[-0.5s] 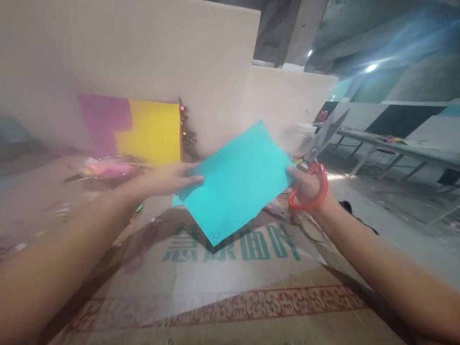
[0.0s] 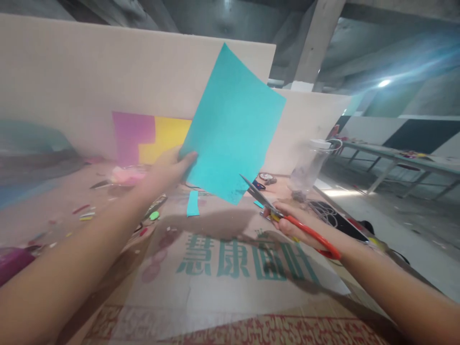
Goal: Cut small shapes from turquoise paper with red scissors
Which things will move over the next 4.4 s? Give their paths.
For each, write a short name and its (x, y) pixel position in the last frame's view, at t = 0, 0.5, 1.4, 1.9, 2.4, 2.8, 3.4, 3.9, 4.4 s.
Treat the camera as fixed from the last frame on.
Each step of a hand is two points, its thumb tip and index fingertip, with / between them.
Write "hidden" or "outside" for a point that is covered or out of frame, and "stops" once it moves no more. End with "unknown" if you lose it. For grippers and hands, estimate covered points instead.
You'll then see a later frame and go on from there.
large turquoise paper sheet: (231, 129) (243, 132) (248, 136) (247, 151) (250, 170) (253, 185) (258, 201) (259, 204) (264, 204)
red and yellow handled scissors: (279, 215) (278, 218) (278, 222) (277, 227) (271, 236) (270, 240) (269, 248) stops
right hand: (276, 222)/(265, 219) (278, 222)/(265, 225) (276, 227)/(269, 230) (273, 232)/(266, 235) (267, 244)/(264, 245) (269, 252)/(264, 251) (263, 265)/(266, 259) (263, 268)/(270, 265) (262, 267)/(266, 263)

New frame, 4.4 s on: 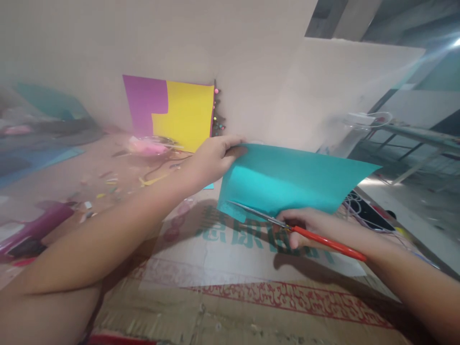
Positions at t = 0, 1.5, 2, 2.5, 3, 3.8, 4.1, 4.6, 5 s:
large turquoise paper sheet: (291, 180) (248, 108) (171, 101) (179, 117) (191, 121) stops
red and yellow handled scissors: (290, 228) (275, 223) (272, 216) stops
short turquoise paper strip: hidden (235, 237) (235, 237) (235, 237) (235, 237) (236, 240) (238, 239) (237, 241) (234, 213)
left hand: (244, 151)/(250, 152) (184, 100)/(185, 99) (139, 77)/(133, 74) (166, 97)/(148, 68) (213, 176)/(210, 167) (227, 238)/(237, 232) (228, 239)/(243, 232) (228, 245)/(232, 235) (231, 202)/(238, 201)
right hand: (279, 242)/(282, 239) (269, 234)/(273, 225) (268, 235)/(274, 230) (267, 235)/(273, 231) (277, 222)/(267, 213) (274, 186)/(273, 180) (278, 183)/(272, 174) (274, 181)/(271, 174) (271, 180)/(268, 174)

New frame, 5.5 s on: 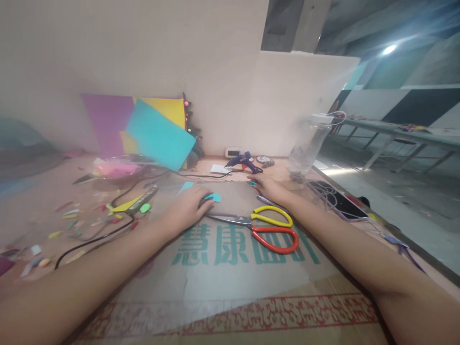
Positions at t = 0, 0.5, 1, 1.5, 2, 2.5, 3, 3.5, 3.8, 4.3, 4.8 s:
turquoise paper strip with drawn shapes: (185, 188) (185, 188) (185, 188) (185, 188) (185, 188) (185, 188) (186, 186) (188, 185) (191, 184) (218, 208) (221, 195)
small turquoise paper scrap: (252, 183) (254, 182) (258, 180) (230, 189) (215, 197) (215, 197) (215, 197) (215, 197) (215, 197) hidden hidden
left hand: (214, 201)/(213, 198) (211, 200)/(212, 198) (209, 200)/(212, 200) (214, 199)/(215, 195) (206, 195)/(204, 194) (194, 187)/(191, 179) (191, 187)/(188, 183) (192, 185)/(190, 182) (190, 183)/(189, 181) (222, 197)/(225, 197) (220, 196)/(220, 201)
right hand: (254, 185)/(246, 178) (253, 184)/(248, 176) (255, 184)/(248, 176) (238, 190)/(224, 178) (234, 191)/(228, 187) (231, 197)/(225, 192) (230, 199)/(224, 194) (229, 200)/(223, 195) (230, 198)/(223, 196) (230, 191)/(233, 197) (231, 187)/(236, 195)

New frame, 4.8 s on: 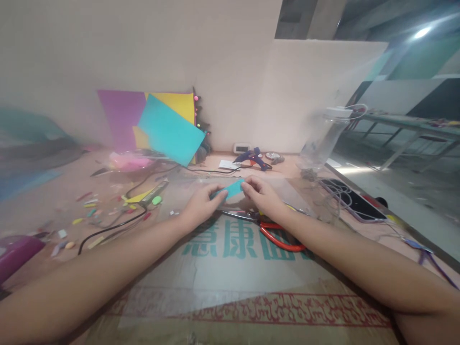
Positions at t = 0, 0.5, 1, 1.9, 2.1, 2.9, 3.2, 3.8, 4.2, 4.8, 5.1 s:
red and yellow handled scissors: (259, 221) (259, 221) (260, 220) (276, 197) (274, 203) stops
left hand: (229, 191)/(229, 196) (227, 189)/(227, 188) (228, 184)/(225, 187) (243, 165)/(237, 176) (250, 172)/(242, 180) (249, 178)/(241, 185) (248, 178)/(241, 186) stops
right hand: (240, 183)/(245, 191) (258, 199)/(252, 196) (273, 228)/(255, 215) (266, 204)/(258, 201) (262, 211)/(252, 203) (263, 212)/(253, 210) (264, 210)/(253, 210) (263, 211)/(255, 209) (262, 211)/(255, 209) (262, 212)/(257, 210) (262, 214)/(253, 208)

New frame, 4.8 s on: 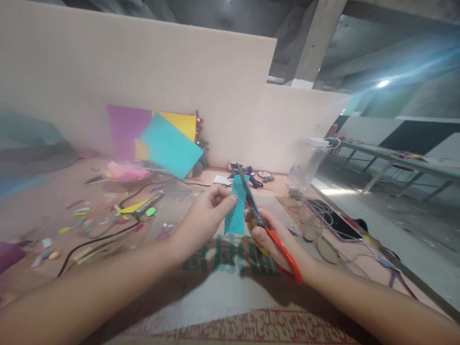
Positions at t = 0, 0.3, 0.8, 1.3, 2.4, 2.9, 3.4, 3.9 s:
turquoise paper strip with drawn shapes: (236, 204) (235, 204) (230, 202) (233, 203) (227, 195) (227, 202) (229, 197) (225, 193)

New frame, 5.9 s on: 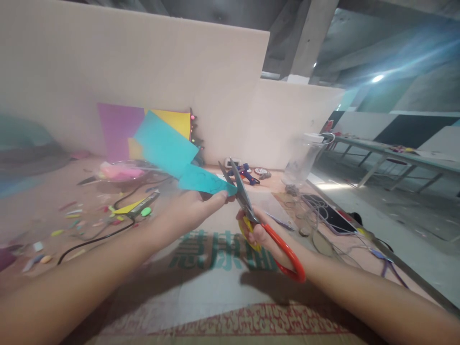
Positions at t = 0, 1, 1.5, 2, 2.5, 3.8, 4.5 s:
turquoise paper strip with drawn shapes: hidden (207, 178) (216, 168) (221, 165) (224, 163) (234, 163) (233, 167)
right hand: (254, 227)/(241, 223) (251, 226)/(241, 222) (251, 227)/(242, 223) (249, 225)/(241, 222) (247, 229)/(240, 224) (239, 232)/(239, 227) (245, 233)/(238, 227)

